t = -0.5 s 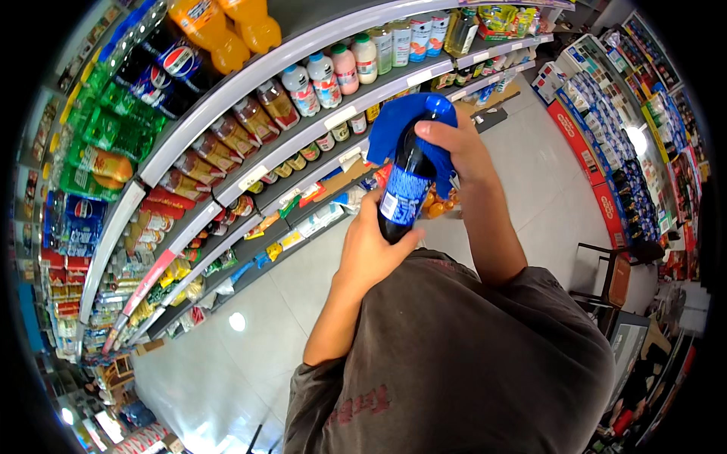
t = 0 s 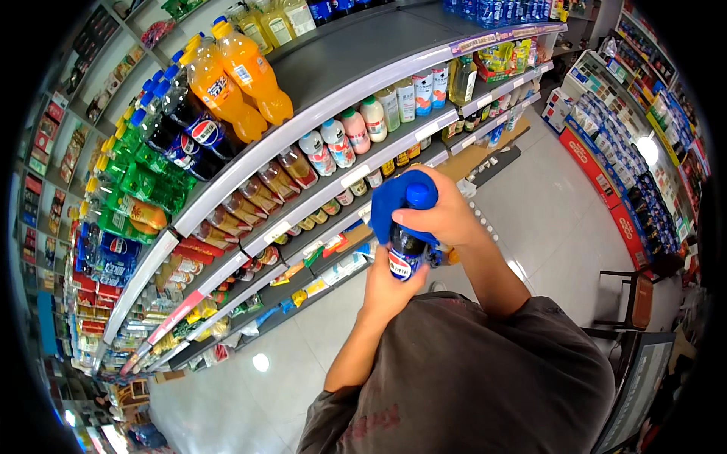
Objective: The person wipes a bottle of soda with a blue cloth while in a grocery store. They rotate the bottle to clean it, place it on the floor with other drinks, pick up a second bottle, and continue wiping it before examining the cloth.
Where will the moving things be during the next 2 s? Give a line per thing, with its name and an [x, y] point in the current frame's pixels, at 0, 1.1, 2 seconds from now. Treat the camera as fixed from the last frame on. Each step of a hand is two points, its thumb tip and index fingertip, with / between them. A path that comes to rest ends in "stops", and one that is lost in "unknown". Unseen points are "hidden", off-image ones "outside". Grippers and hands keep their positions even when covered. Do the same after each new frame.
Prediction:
Pepsi bottle with blue cap: [409, 241] [384, 234] [394, 293]
blue cloth: [389, 204] [371, 194] [385, 319]
left hand: [425, 266]/[403, 243] [411, 249]/[374, 223] [374, 256]/[381, 245]
right hand: [401, 212]/[396, 182] [375, 232]/[383, 177] [397, 293]/[383, 286]

